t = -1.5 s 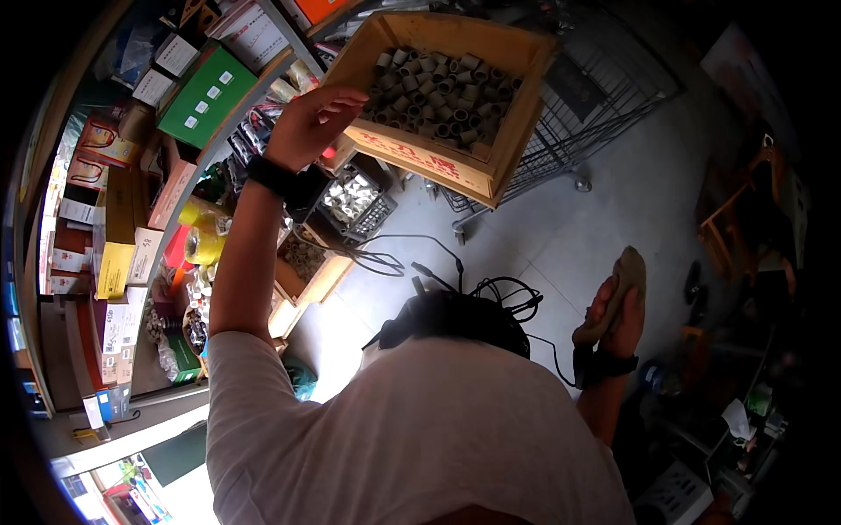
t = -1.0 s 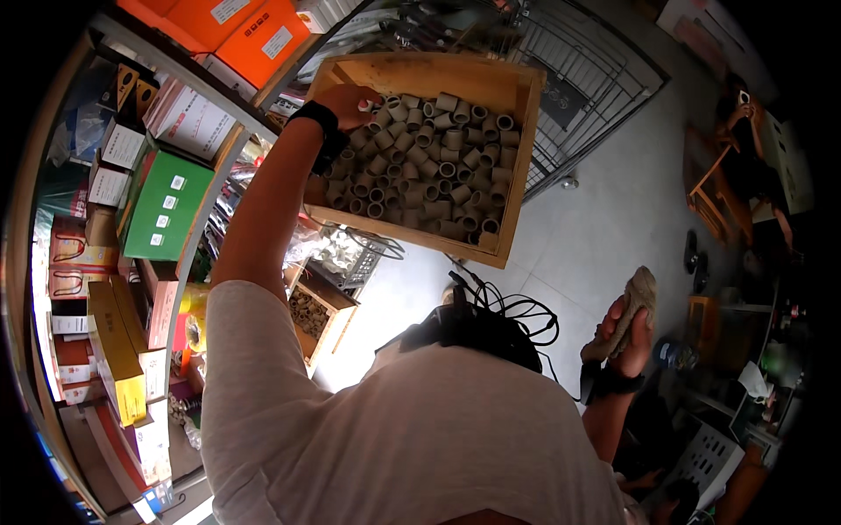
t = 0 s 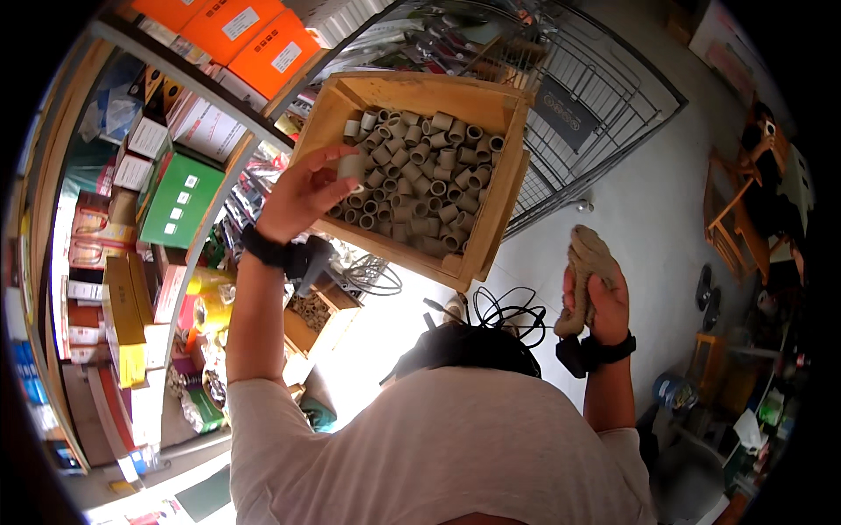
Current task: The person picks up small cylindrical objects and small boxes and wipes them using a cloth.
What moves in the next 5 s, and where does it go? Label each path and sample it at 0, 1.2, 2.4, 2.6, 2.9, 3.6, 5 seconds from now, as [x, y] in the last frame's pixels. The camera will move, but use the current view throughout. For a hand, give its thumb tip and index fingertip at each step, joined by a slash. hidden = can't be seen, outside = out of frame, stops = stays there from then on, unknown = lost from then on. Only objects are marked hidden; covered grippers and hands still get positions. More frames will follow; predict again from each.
brown cloth: [587, 269] [433, 524] outside [500, 512] [514, 503] [480, 486] [318, 505]
grey plastic pipe coupling: [351, 169] [404, 517] [444, 521] [472, 511] [472, 488] [452, 488] [291, 496]
left hand: [351, 188]/[353, 156] [420, 524]/[398, 506] outside/[435, 512] [477, 519]/[461, 502] [488, 493]/[466, 473] [468, 492]/[437, 473] [312, 504]/[281, 486]
right hand: [595, 276]/[575, 247] [446, 523]/outside outside [504, 513]/[489, 520] [523, 504]/[504, 506] [494, 488]/[471, 496] [338, 508]/[306, 508]

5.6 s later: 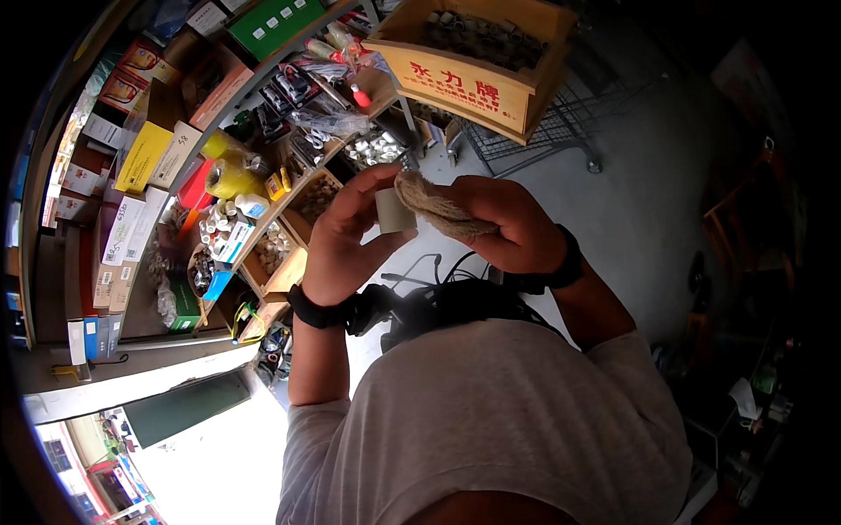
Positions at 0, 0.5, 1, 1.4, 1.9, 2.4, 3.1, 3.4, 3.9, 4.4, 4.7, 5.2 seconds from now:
brown cloth: [436, 205] [535, 162] [579, 170] [551, 157] [480, 195] [474, 208] [517, 215] [498, 190] [483, 171] [475, 179] [468, 152] [459, 154]
grey plastic pipe coupling: [394, 211] [505, 169] [541, 150] [520, 157] [438, 176] [418, 187] [489, 193] [465, 174] [429, 147] [408, 150] [334, 136] [402, 163]
left hand: [411, 233]/[397, 169] [520, 198]/[497, 134] [556, 176]/[542, 126] [537, 179]/[519, 124] [462, 207]/[437, 151] [434, 222]/[422, 159] [463, 208]/[505, 187] [475, 193]/[459, 139] [453, 188]/[415, 107] [433, 181]/[412, 112] [369, 155]/[317, 100] [425, 186]/[401, 127]
right hand: [453, 234]/[426, 197] [545, 190]/[531, 151] [585, 187]/[573, 149] [561, 181]/[546, 145] [497, 215]/[468, 180] [490, 239]/[463, 194] [514, 208]/[507, 220] [497, 202]/[489, 191] [481, 171]/[459, 180] [467, 139]/[446, 187] [472, 109]/[470, 163] [462, 169]/[436, 153]

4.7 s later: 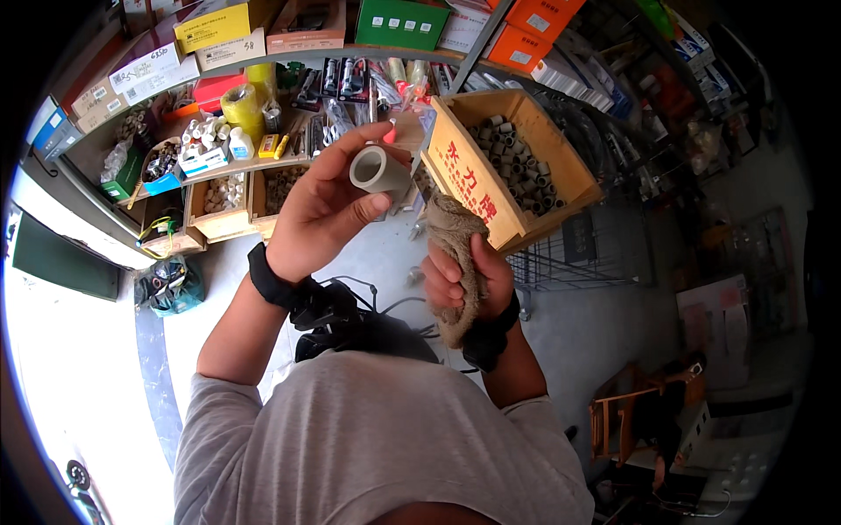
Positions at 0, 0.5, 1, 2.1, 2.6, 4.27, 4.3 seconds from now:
brown cloth: [456, 256] [447, 251] [469, 294] [489, 252] [512, 238] [606, 275] [606, 275]
grey plastic pipe coupling: [380, 172] [405, 229] [446, 257] [384, 210] [281, 190] hidden hidden
left hand: [391, 207]/[392, 134] [407, 257]/[427, 204] [436, 273]/[477, 221] [372, 226]/[376, 198] [280, 195]/[275, 183] [483, 182]/[487, 187] [479, 185]/[484, 193]
right hand: [483, 228]/[451, 264] [442, 264]/[430, 237] [460, 279]/[445, 285] [495, 257]/[473, 247] [521, 239]/[502, 233] [611, 276]/[596, 266] [611, 277]/[596, 267]

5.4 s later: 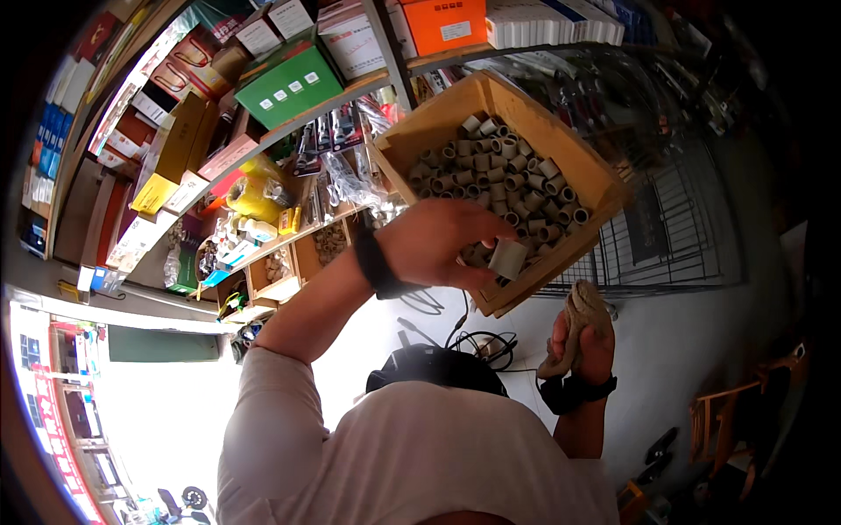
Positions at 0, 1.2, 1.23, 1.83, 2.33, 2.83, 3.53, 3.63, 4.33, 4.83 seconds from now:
brown cloth: [582, 322] [262, 405] [259, 406] [300, 391] [320, 412] [324, 426] [341, 405] [345, 401] [342, 417] [336, 411]
grey plastic pipe coupling: [507, 257] [242, 373] [242, 374] [278, 388] [290, 387] [298, 389] [310, 403] [309, 397] stops
left hand: [487, 281]/[511, 242] [255, 391]/[238, 356] [256, 392]/[238, 358] [286, 407]/[267, 358] [307, 409]/[286, 358] [311, 408]/[291, 364] [320, 419]/[304, 377] [320, 415]/[303, 370] [324, 414]/[312, 377] [324, 413]/[311, 373]
right hand: [587, 329]/[566, 306] [276, 417]/[251, 396] [272, 422]/[247, 400] [311, 413]/[289, 384] [333, 423]/[299, 403] [342, 438]/[308, 420] [354, 420]/[324, 400] [358, 415]/[328, 392] [353, 437]/[327, 411] [351, 427]/[318, 405]

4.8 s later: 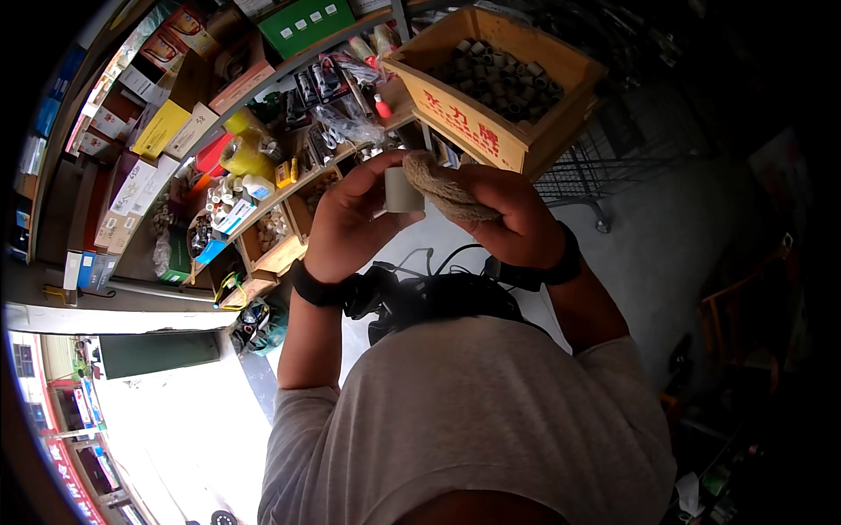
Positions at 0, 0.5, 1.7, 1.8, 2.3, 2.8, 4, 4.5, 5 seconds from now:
brown cloth: [443, 189] [442, 187] [454, 189] [450, 203] [442, 221] [446, 224] [471, 236] [461, 227] [444, 232]
grey plastic pipe coupling: [402, 190] [409, 189] [419, 197] [412, 194] [409, 192] [413, 201] [433, 216] [422, 203] [403, 199]
left hand: [419, 217]/[409, 154] [422, 215]/[411, 145] [429, 227]/[420, 165] [427, 224]/[415, 154] [423, 222]/[412, 151] [427, 236]/[404, 143] [410, 226]/[446, 193] [420, 221]/[423, 183] [410, 237]/[400, 170]
right hand: [454, 223]/[428, 175] [452, 215]/[429, 169] [460, 221]/[442, 172] [459, 233]/[432, 189] [464, 240]/[431, 205] [464, 243]/[431, 210] [461, 235]/[445, 237] [451, 246]/[438, 223] [438, 239]/[426, 218]

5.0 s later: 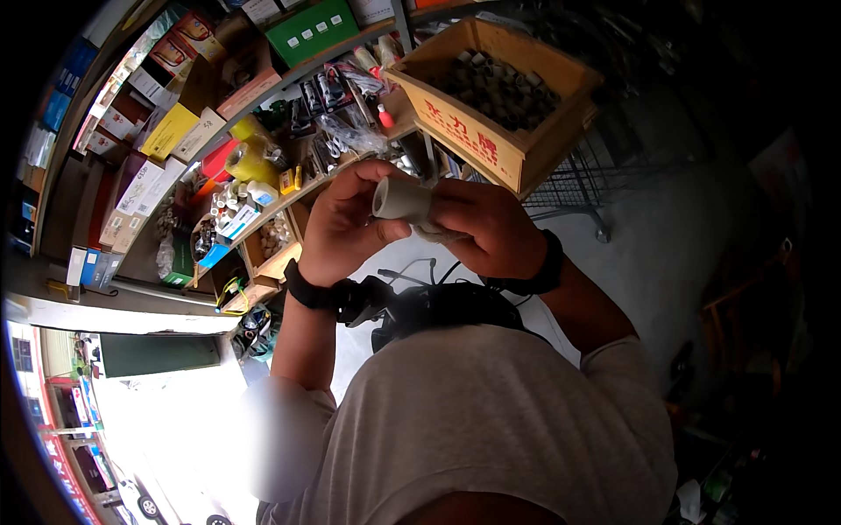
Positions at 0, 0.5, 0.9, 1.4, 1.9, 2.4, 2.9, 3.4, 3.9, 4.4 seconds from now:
brown cloth: [440, 232] [468, 215] [452, 207] [450, 208] [483, 190] [486, 149] [479, 132] [500, 137] [574, 129] [628, 139]
grey plastic pipe coupling: [401, 199] [361, 191] [407, 196] [419, 182] [450, 165] [401, 169] [321, 227] hidden hidden hidden
left hand: [406, 235]/[398, 172] [375, 220]/[345, 151] [413, 219]/[424, 179] [409, 196]/[406, 158] [444, 185]/[438, 145] [396, 189]/[389, 175] [320, 231]/[314, 224] [318, 200]/[314, 197] [365, 135]/[364, 131] [464, 83]/[461, 79]
right hand: [435, 239]/[423, 219] [482, 208]/[438, 206] [446, 224]/[432, 214] [450, 210]/[445, 198] [477, 199]/[468, 183] [496, 127]/[471, 148] [495, 114]/[466, 118] [514, 123]/[492, 130] [591, 119]/[566, 131] [639, 134]/[619, 138]

